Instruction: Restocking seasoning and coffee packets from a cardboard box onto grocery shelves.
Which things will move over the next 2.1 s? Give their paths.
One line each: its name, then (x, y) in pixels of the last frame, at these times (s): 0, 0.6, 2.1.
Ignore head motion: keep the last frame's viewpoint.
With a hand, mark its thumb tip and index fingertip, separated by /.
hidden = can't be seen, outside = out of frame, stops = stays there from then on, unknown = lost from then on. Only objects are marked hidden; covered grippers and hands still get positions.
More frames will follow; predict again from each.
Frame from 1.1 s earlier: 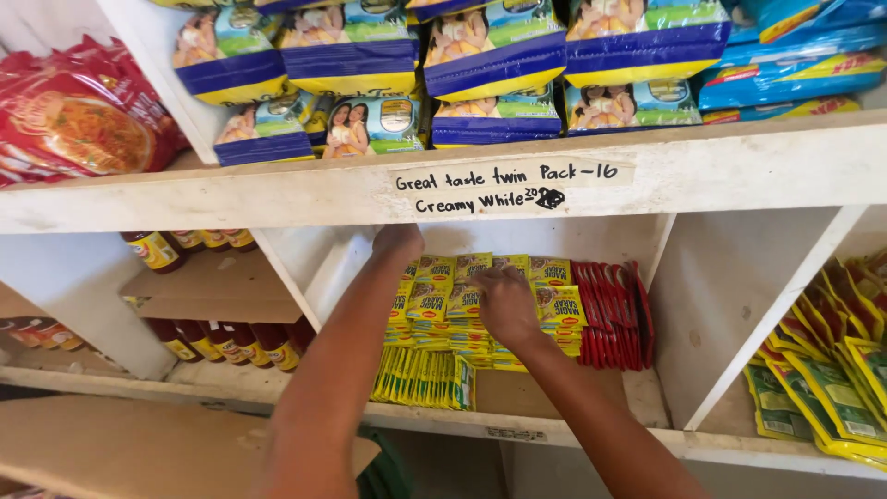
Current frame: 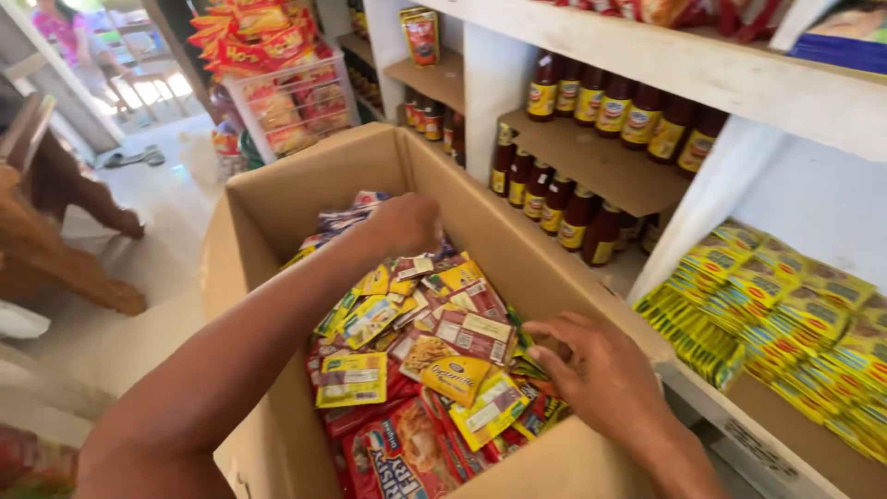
left hand: (433, 250)/(430, 231) (326, 248)/(322, 231) (483, 242)/(494, 245)
right hand: (532, 353)/(525, 327) (515, 351)/(514, 318) (562, 295)/(558, 273)

